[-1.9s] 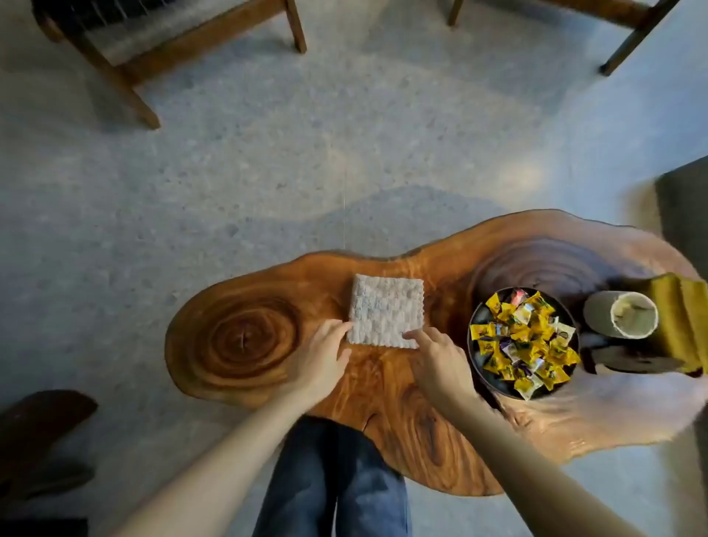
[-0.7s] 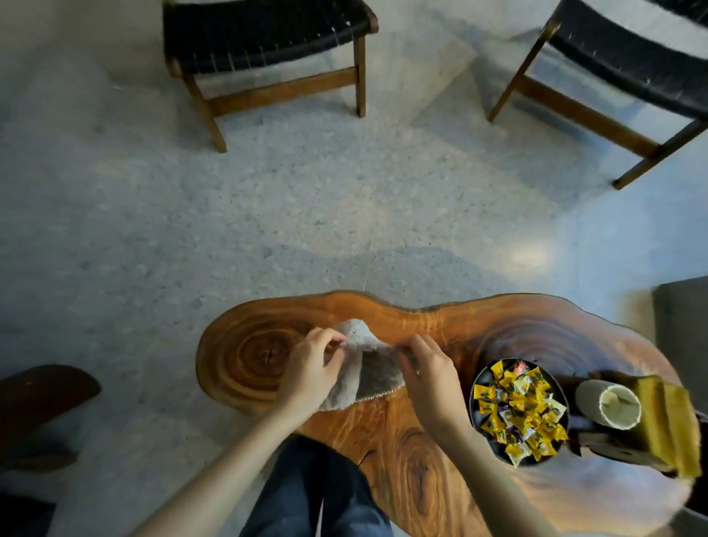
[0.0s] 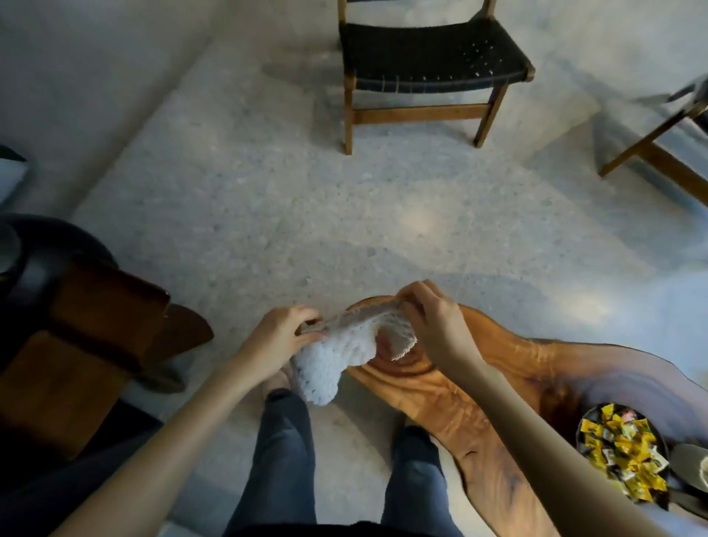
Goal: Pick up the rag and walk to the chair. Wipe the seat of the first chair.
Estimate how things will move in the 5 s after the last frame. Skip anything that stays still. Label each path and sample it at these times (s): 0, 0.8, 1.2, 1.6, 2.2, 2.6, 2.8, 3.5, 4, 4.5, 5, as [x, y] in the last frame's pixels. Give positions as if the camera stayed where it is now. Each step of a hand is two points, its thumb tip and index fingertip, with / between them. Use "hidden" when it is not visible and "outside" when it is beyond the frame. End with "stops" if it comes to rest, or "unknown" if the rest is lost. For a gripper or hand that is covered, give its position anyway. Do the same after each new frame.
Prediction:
light grey textured rag: [348, 341] [259, 178] [313, 69] outside outside [394, 22] [397, 34] [392, 75] [390, 78] [391, 70] [389, 70]
left hand: [326, 334]/[322, 323] [214, 151]/[217, 150] [271, 55]/[275, 48] outside outside [366, 26]/[366, 30] [369, 42]/[370, 44] [371, 49]/[373, 49] [370, 51]/[370, 50] [377, 58]/[377, 54] [377, 63]/[377, 58]
right hand: [406, 298]/[399, 299] [320, 161]/[311, 156] [372, 65]/[366, 58] outside outside [429, 37]/[428, 42] [434, 51]/[433, 57] [423, 61]/[422, 62] [423, 59]/[420, 60] [410, 59]/[409, 52] [401, 67]/[399, 58]

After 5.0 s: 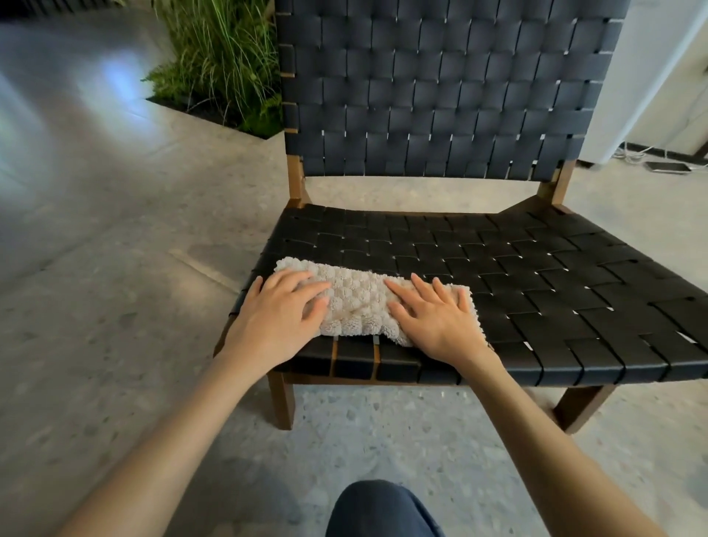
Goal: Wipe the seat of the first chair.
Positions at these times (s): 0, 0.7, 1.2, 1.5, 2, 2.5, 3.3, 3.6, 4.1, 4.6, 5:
light grey textured rag: [361, 302] [374, 304] [364, 298] [349, 293] [297, 308] [304, 295] [320, 220] [322, 214] [304, 244] [283, 316] [330, 328]
left hand: [323, 296]/[329, 278] [325, 293]/[330, 270] [313, 284]/[322, 265] [306, 304]/[294, 255] [238, 289]/[246, 259] [233, 282]/[241, 253] [285, 229]/[282, 216] [281, 224]/[276, 214] [262, 244]/[269, 239] [242, 255]/[255, 247] [279, 261]/[282, 240]
right hand: [391, 301]/[388, 276] [439, 284]/[477, 289] [423, 284]/[448, 284] [354, 233]/[380, 219] [247, 302]/[271, 268] [260, 278]/[279, 260] [289, 206]/[298, 202] [293, 200]/[303, 199] [273, 232]/[281, 217] [242, 306]/[245, 281] [289, 301]/[298, 287]

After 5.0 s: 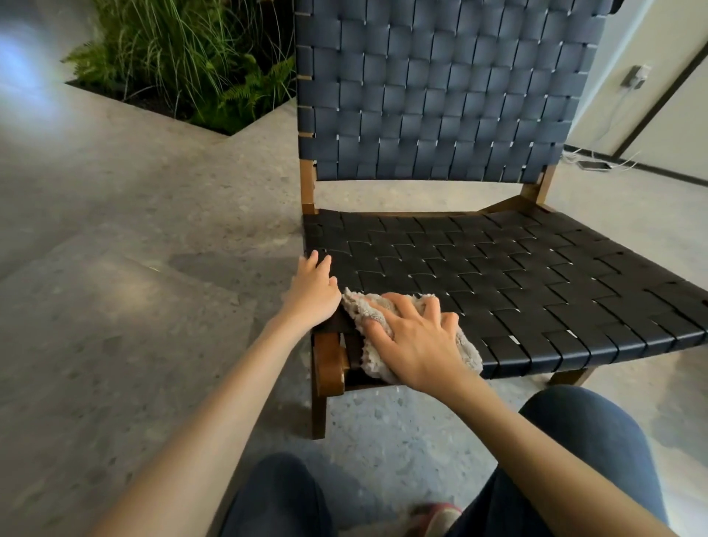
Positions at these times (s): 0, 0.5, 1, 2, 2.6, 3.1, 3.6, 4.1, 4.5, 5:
light grey textured rag: [409, 337] [378, 262] [363, 223] [411, 292] [429, 325] [470, 317] [418, 250] [417, 227] [444, 280] [536, 323]
left hand: [332, 273]/[326, 251] [333, 246]/[320, 228] [344, 233]/[328, 211] [364, 268]/[357, 249] [372, 300]/[380, 268] [401, 282]/[393, 261] [388, 262]/[381, 243] [387, 262]/[384, 242] [387, 260]/[383, 243] [433, 271]/[421, 256]
right hand: [369, 315]/[363, 299] [350, 246]/[351, 236] [340, 211]/[342, 204] [382, 282]/[392, 262] [391, 310]/[392, 288] [435, 302]/[429, 283] [395, 241]/[395, 228] [397, 217]/[400, 211] [421, 274]/[411, 259] [512, 319]/[485, 298]

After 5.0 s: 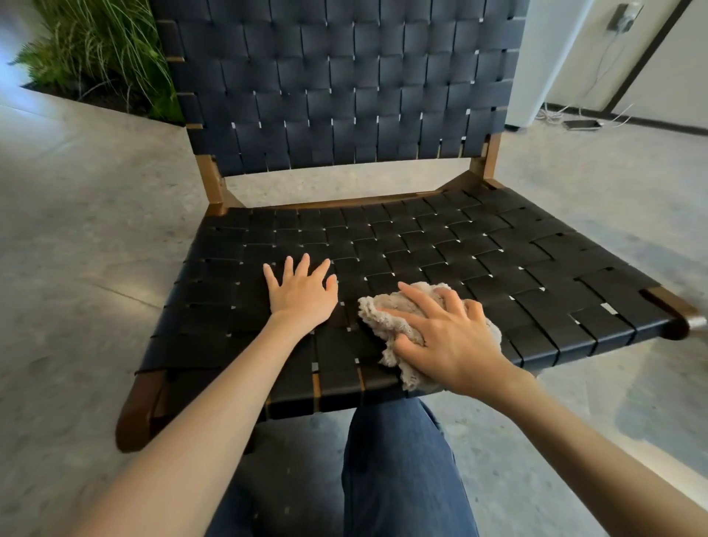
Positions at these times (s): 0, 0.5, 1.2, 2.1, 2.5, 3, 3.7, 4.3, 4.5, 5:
light grey textured rag: [426, 333] [386, 248] [397, 221] [518, 318] [489, 281] [432, 218] [458, 220] [540, 300] [620, 301] [582, 266]
left hand: [332, 274]/[325, 255] [337, 266]/[334, 243] [338, 266]/[333, 243] [391, 277]/[385, 253] [407, 261]/[399, 241] [404, 252]/[394, 228] [402, 253]/[394, 229] [401, 248]/[393, 231] [420, 255]/[407, 237] [466, 247]/[452, 229]
right hand: [395, 332]/[375, 305] [360, 242]/[357, 223] [376, 216]/[383, 206] [482, 305]/[475, 285] [453, 273]/[444, 250] [407, 214]/[406, 198] [436, 215]/[438, 203] [507, 285]/[498, 268] [582, 285]/[578, 260] [531, 252]/[536, 230]

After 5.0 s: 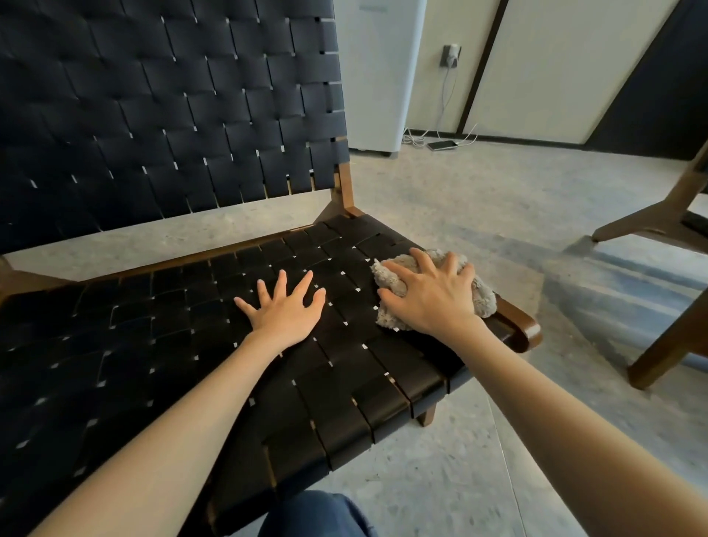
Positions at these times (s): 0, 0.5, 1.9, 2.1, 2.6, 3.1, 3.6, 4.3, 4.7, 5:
light grey textured rag: [431, 289] [362, 239] [393, 285] [437, 280] [456, 319] [378, 379] [310, 392] [179, 412] [333, 331] [187, 368]
left hand: [322, 289]/[308, 269] [322, 287]/[306, 263] [292, 316]/[289, 294] [286, 332]/[285, 308] [288, 357]/[284, 329] [231, 411]/[236, 369] [113, 443]/[128, 396] [66, 424]/[74, 383] [82, 406]/[94, 365] [91, 392]/[87, 354]
right hand: [379, 285]/[386, 258] [330, 239]/[333, 222] [353, 290]/[354, 269] [399, 279]/[399, 256] [408, 317]/[409, 287] [334, 377]/[325, 350] [246, 403]/[255, 362] [112, 429]/[114, 383] [287, 332]/[293, 302] [134, 381]/[138, 347]

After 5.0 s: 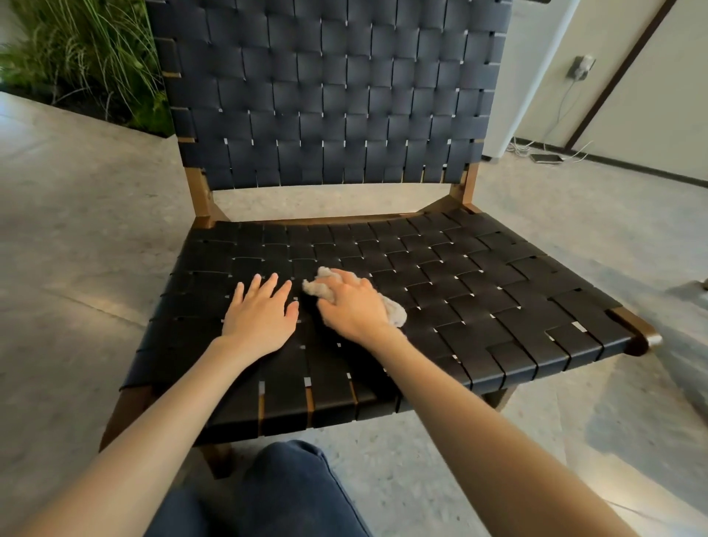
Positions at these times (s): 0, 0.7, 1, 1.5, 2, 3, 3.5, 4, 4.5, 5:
light grey textured rag: [353, 300] [388, 269] [359, 261] [407, 234] [362, 235] [231, 240] [331, 253] [239, 260] [315, 276] [288, 281]
left hand: [294, 298]/[287, 273] [296, 265]/[291, 245] [290, 259]/[289, 238] [291, 247]/[287, 229] [264, 247]/[265, 230] [191, 262]/[179, 243] [199, 277]/[175, 253] [184, 292]/[161, 267] [198, 308]/[188, 278] [189, 317]/[184, 288]
right hand: [321, 299]/[319, 277] [363, 266]/[360, 246] [333, 262]/[329, 239] [384, 224]/[388, 212] [337, 228]/[344, 216] [207, 239]/[201, 222] [309, 257]/[305, 233] [215, 263]/[207, 240] [282, 268]/[283, 259] [259, 280]/[253, 268]

